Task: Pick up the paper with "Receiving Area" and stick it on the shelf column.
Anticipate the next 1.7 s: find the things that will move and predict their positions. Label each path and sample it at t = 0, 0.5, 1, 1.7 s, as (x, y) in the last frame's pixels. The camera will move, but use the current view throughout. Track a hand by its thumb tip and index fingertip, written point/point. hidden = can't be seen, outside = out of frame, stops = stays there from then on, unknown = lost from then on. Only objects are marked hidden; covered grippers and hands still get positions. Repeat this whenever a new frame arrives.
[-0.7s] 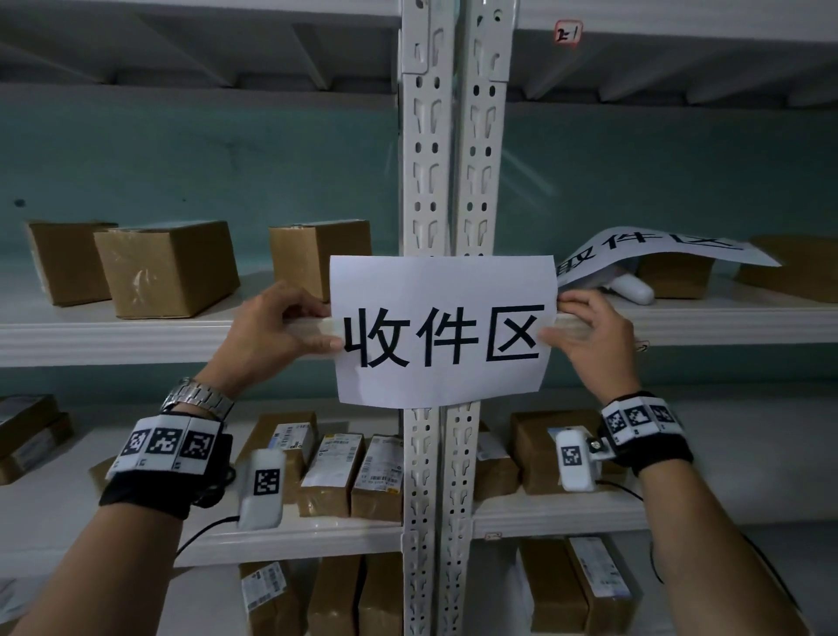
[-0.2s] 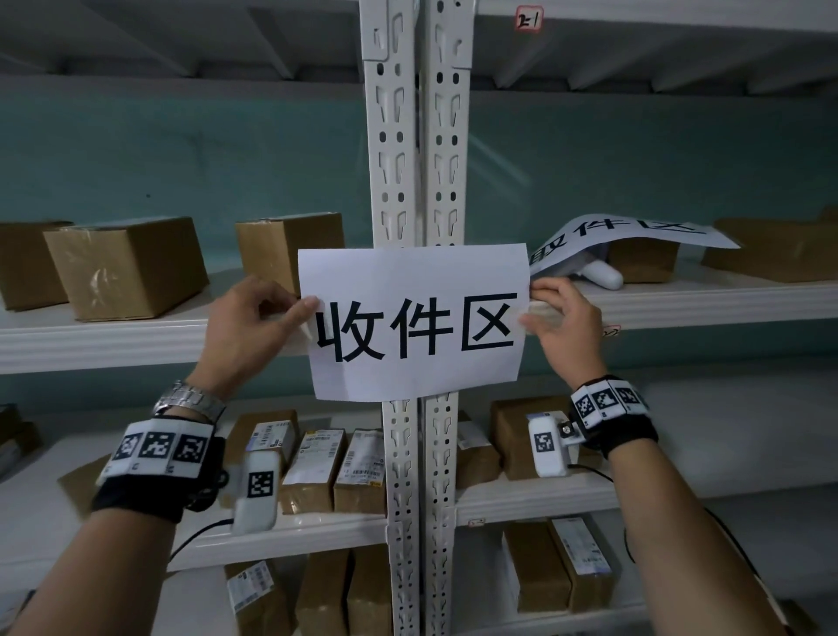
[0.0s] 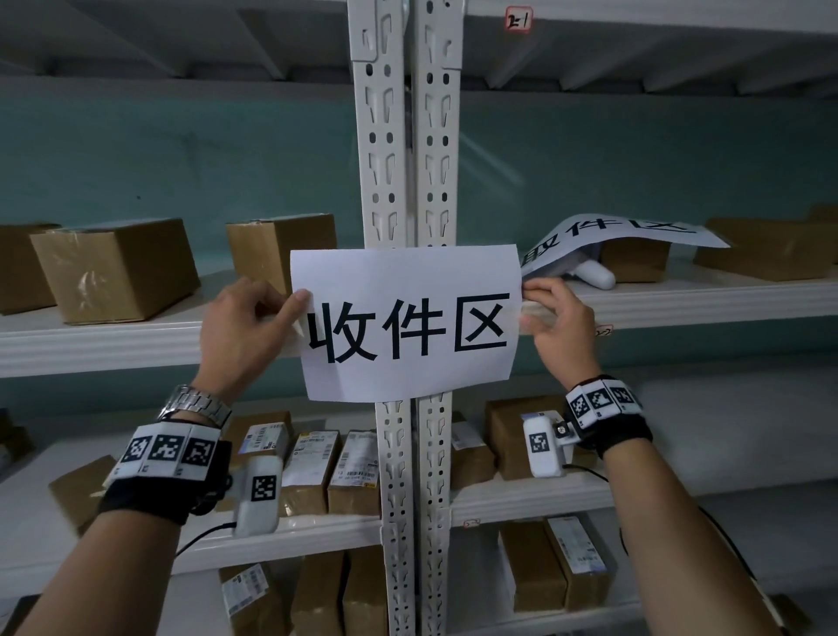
left hand: (306, 291)/(286, 320) (304, 291)/(286, 319) (291, 283)/(287, 315) (288, 279)/(286, 316)

